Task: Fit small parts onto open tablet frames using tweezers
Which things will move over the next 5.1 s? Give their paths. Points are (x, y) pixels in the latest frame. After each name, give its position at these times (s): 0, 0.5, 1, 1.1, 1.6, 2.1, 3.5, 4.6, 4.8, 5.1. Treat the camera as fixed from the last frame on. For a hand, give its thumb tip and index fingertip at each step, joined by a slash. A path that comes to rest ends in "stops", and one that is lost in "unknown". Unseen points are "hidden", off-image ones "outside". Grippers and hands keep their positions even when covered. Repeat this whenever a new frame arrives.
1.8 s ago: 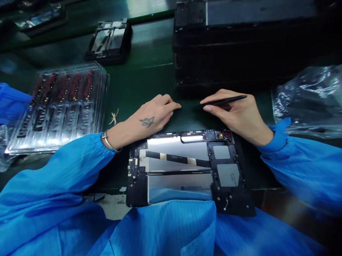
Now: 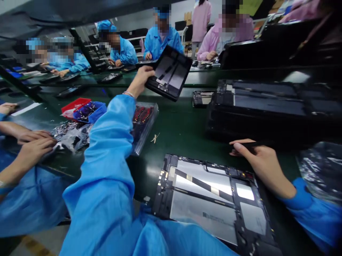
black tweezers: (247, 145) (305, 183) outside outside outside outside (258, 147) (230, 149) stops
open tablet frame: (211, 203) (211, 203) (211, 203) (211, 203) (211, 203) (211, 203) (211, 203) (204, 191) stops
open tablet frame: (170, 73) (289, 74) (268, 77) stops
left hand: (167, 76)/(164, 70) (256, 55)/(260, 54) outside outside (333, 200)/(335, 205) outside (212, 179)/(202, 186) (222, 203)/(212, 210) (222, 203)/(210, 209) (221, 200)/(210, 208)
right hand: (232, 143)/(231, 145) (267, 177)/(263, 171) outside outside outside outside (237, 145)/(234, 146) (214, 152)/(212, 154) (215, 151)/(212, 153) (216, 149)/(214, 151)

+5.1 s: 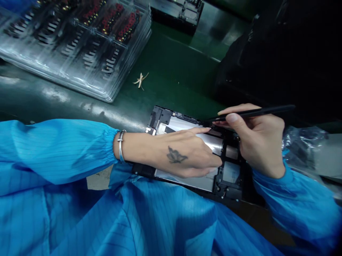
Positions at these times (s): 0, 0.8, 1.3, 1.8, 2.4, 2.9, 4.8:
black tweezers: (251, 112) (247, 129) (275, 120) (306, 203) hidden outside (269, 229)
open tablet frame: (192, 153) (190, 156) (190, 156) (196, 142) hidden outside (196, 155)
left hand: (213, 167)/(196, 170) (194, 119)/(203, 121) (199, 125)/(198, 126) (216, 112)/(207, 112) unknown
right hand: (227, 111)/(221, 114) (218, 128)/(213, 126) (248, 114)/(238, 113) (253, 197)/(244, 181) unknown

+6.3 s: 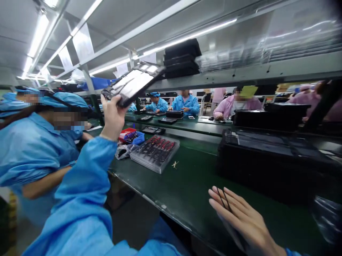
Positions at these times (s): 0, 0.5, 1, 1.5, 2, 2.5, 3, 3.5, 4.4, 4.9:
black tweezers: (227, 210) (224, 209) (221, 208) (225, 216) (241, 210) (239, 198) (236, 198) (252, 184) (250, 186) hidden

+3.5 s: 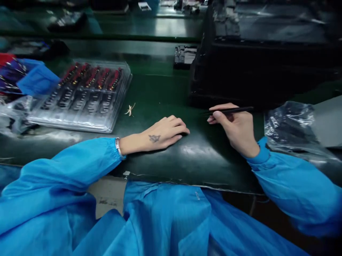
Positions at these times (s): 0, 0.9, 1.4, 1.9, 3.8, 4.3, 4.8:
black tweezers: (230, 110) (225, 113) hidden outside (211, 134) (216, 140) hidden
left hand: (181, 135)/(187, 134) (181, 136)/(187, 135) (279, 175)/(274, 175) outside unknown

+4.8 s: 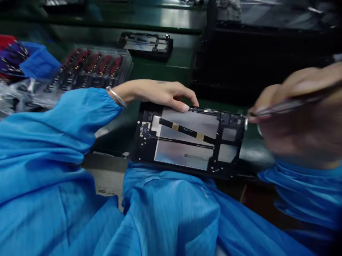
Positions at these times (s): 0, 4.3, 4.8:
left hand: (188, 109)/(196, 110) (64, 59)/(66, 61) (77, 67)/(79, 65)

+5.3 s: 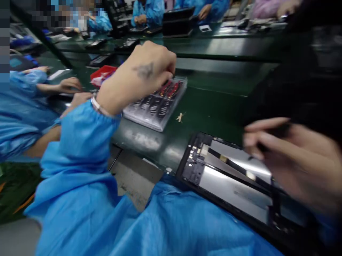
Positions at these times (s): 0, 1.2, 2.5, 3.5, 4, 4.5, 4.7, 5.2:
black tweezers: (275, 133) (260, 140) (294, 121) hidden hidden (288, 141) (318, 137) (287, 139)
thin black flex cable: hidden (244, 127) (256, 122) hidden hidden (225, 149) (252, 153) (253, 136)
left hand: (174, 73)/(172, 79) (238, 133)/(227, 136) (246, 133)/(239, 136) (227, 113)/(227, 120) (166, 173)/(169, 173) (180, 168)/(187, 164) (242, 153)/(225, 145) (271, 130)/(243, 132)
right hand: (257, 132)/(244, 131) (239, 137)/(234, 140) (258, 120)/(256, 121) unknown

